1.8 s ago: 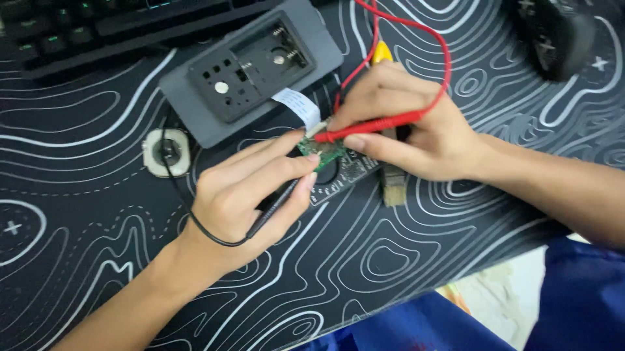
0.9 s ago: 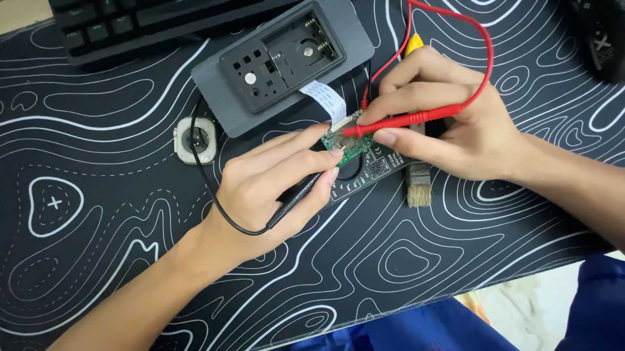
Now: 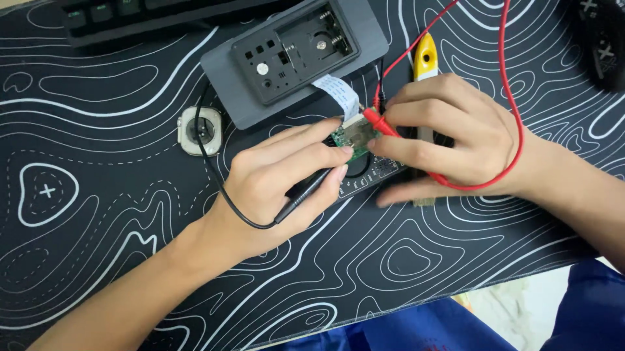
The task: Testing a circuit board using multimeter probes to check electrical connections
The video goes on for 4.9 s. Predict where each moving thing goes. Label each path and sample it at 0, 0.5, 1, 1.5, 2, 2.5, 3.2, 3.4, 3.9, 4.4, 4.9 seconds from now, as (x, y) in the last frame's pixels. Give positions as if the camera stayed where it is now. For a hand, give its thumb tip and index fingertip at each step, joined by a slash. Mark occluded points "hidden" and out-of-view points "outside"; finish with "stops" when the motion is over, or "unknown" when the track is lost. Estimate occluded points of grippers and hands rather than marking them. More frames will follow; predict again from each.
red multimeter probe: (402, 146) (395, 138) (421, 118) (420, 117) (421, 117) (421, 117) (419, 118) (418, 114) (420, 115) (417, 117) (420, 111)
right hand: (377, 206)/(375, 143) (349, 194)/(362, 123) (415, 119)/(400, 106) (407, 119)/(391, 104) (395, 123)/(391, 108) (396, 123)/(395, 105) (392, 125)/(389, 107) (380, 124)/(385, 106) (384, 131)/(384, 111) (379, 135)/(379, 116) (384, 123)/(389, 107)

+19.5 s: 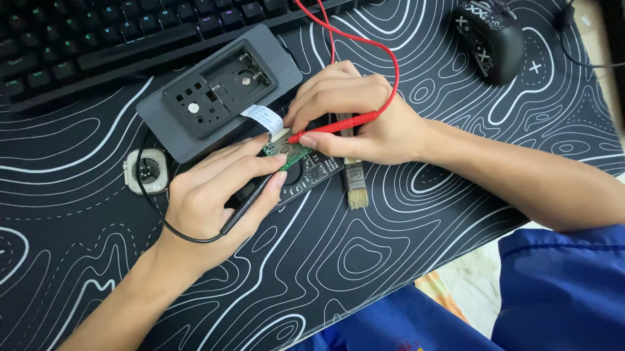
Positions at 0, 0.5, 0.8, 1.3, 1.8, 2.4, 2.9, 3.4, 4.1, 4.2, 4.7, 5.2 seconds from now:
left hand: (281, 172)/(281, 161) (279, 175)/(278, 164) (275, 175)/(277, 166) (275, 175)/(275, 167) stops

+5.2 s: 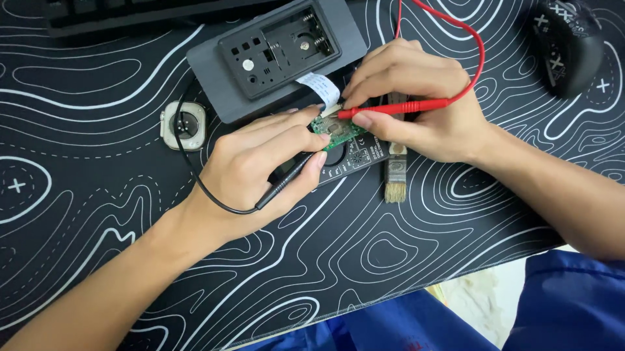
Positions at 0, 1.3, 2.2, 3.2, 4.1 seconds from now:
black multimeter probe: (285, 180) (287, 179) (272, 177) (254, 179) (254, 180)
left hand: (321, 154)/(321, 147) (321, 152)/(322, 145) (313, 154)/(319, 145) (302, 156)/(308, 144) (304, 155)/(308, 147)
right hand: (351, 118)/(348, 106) (351, 118)/(347, 109) (350, 145)/(348, 110) (353, 146)/(354, 112) (352, 142)/(344, 120)

